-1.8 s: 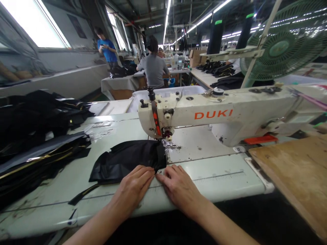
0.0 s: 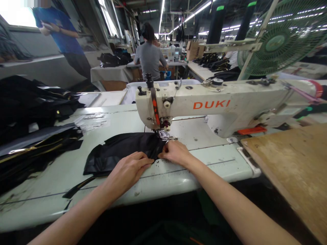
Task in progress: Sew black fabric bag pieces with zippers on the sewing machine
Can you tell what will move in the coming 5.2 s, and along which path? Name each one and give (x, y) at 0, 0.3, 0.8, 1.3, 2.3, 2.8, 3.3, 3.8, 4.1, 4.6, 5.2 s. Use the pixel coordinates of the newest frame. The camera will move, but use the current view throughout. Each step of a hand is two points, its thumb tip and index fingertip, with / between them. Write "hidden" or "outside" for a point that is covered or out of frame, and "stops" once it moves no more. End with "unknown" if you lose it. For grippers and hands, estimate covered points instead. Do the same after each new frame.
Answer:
black fabric bag piece with gold zipper: (125, 150) (125, 151) (126, 149) (124, 150) (124, 147) (125, 148) (123, 148) (119, 139) (118, 138) (116, 142) (118, 138)
left hand: (150, 164)/(155, 163) (150, 165)/(155, 163) (149, 164)/(158, 158) (152, 159)/(157, 159) (153, 157)/(159, 155) (145, 170)/(149, 162) (138, 162)/(148, 159) (143, 147)/(148, 144) (142, 142)/(145, 142) (142, 144)/(146, 140) (139, 143)/(145, 141)
right hand: (159, 155)/(164, 156) (162, 152)/(164, 155) (165, 152)/(167, 154) (165, 157)/(162, 158) (165, 158)/(159, 156) (165, 159)/(159, 157) (158, 161)/(155, 153) (150, 146)/(149, 145) (152, 145)/(149, 139) (152, 143)/(151, 140) (154, 144)/(151, 137)

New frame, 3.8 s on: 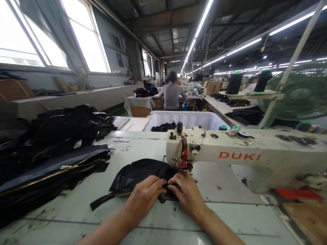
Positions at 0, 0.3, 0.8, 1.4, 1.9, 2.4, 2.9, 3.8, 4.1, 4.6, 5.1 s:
left hand: (164, 189)/(168, 185) (163, 182)/(165, 181) (163, 184)/(167, 180) (161, 183)/(166, 181) (163, 186)/(166, 181) (161, 183)/(164, 182) (161, 183)/(165, 183) (161, 183)/(164, 184) (162, 183)/(162, 185) (162, 184)/(163, 185) (161, 188)/(165, 186)
right hand: (169, 186)/(168, 185) (171, 186)/(170, 179) (172, 183)/(172, 180) (174, 184)/(172, 177) (176, 180)/(173, 179) (176, 178)/(170, 177) (174, 183)/(169, 180) (172, 182)/(169, 184) (172, 181)/(170, 182) (173, 184)/(169, 179) (174, 190)/(173, 189)

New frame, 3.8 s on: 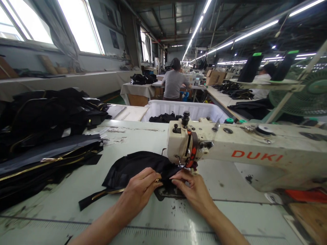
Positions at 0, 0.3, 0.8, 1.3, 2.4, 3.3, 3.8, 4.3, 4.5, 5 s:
black fabric bag piece with gold zipper: (138, 168) (138, 169) (139, 170) (139, 169) (140, 180) (140, 175) stops
left hand: (161, 181)/(164, 182) (161, 181)/(162, 182) (162, 182)/(163, 182) (160, 186)/(165, 183) (172, 205)/(174, 202) (169, 199)/(170, 202) (168, 200)/(168, 202) (168, 199)/(168, 202) (168, 199)/(169, 200) (170, 201)/(172, 203)
right hand: (173, 180)/(169, 181) (173, 179)/(170, 179) (174, 182)/(170, 176) (175, 189)/(173, 187) (180, 188)/(183, 187) (183, 182)/(182, 186) (183, 182)/(182, 184) (181, 184)/(181, 181) (182, 183)/(181, 183) (180, 185)/(182, 188)

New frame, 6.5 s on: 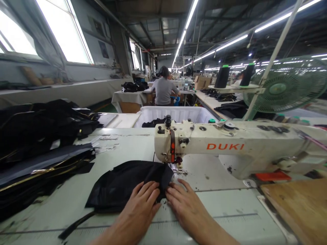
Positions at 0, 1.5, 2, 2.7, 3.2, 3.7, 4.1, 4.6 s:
black fabric bag piece with gold zipper: (129, 183) (130, 176) (130, 177) (128, 179) (126, 179) (127, 180) (126, 180) (128, 177)
left hand: (156, 198)/(161, 192) (160, 187)/(161, 192) (151, 189)/(163, 195) (157, 191)/(167, 197) (155, 191)/(165, 195) (149, 192)/(170, 185) (150, 190)/(171, 185) (158, 191)/(170, 189)
right hand: (167, 200)/(161, 194) (173, 200)/(164, 192) (174, 199)/(165, 192) (179, 188)/(176, 183) (171, 187)/(167, 190) (173, 191)/(167, 189) (177, 186)/(165, 178) (178, 187)/(165, 181)

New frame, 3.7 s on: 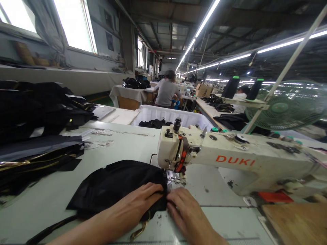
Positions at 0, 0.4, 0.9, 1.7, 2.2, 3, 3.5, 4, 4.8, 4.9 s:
black fabric bag piece with gold zipper: (119, 185) (118, 185) (121, 182) (121, 184) (119, 184) (121, 177) (122, 173) stops
left hand: (143, 202)/(168, 196) (144, 200)/(169, 197) (154, 203)/(168, 201) (154, 201)/(166, 194) (152, 201)/(167, 197) (150, 195)/(163, 196) (154, 189)/(167, 190) (157, 187)/(165, 191) (158, 193)/(166, 182) (158, 194)/(165, 181)
right hand: (170, 204)/(164, 201) (174, 197)/(162, 187) (176, 198)/(163, 191) (169, 201)/(162, 197) (169, 200)/(164, 200) (171, 195)/(163, 186) (169, 193)/(164, 183) (175, 191)/(166, 181) (177, 192)/(167, 180) (177, 192)/(166, 178)

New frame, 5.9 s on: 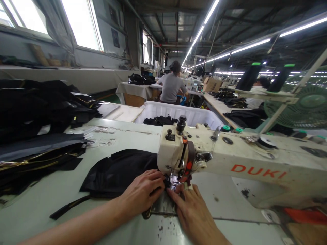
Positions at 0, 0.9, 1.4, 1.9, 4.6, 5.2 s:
black fabric bag piece with gold zipper: (123, 171) (126, 166) (123, 161) (67, 223) hidden hidden
left hand: (164, 188)/(165, 192) (162, 178)/(166, 181) (152, 168)/(161, 167) (101, 232)/(117, 222) unknown
right hand: (181, 201)/(167, 189) (180, 201)/(169, 185) (182, 200)/(171, 187) (179, 217)/(170, 213) outside unknown

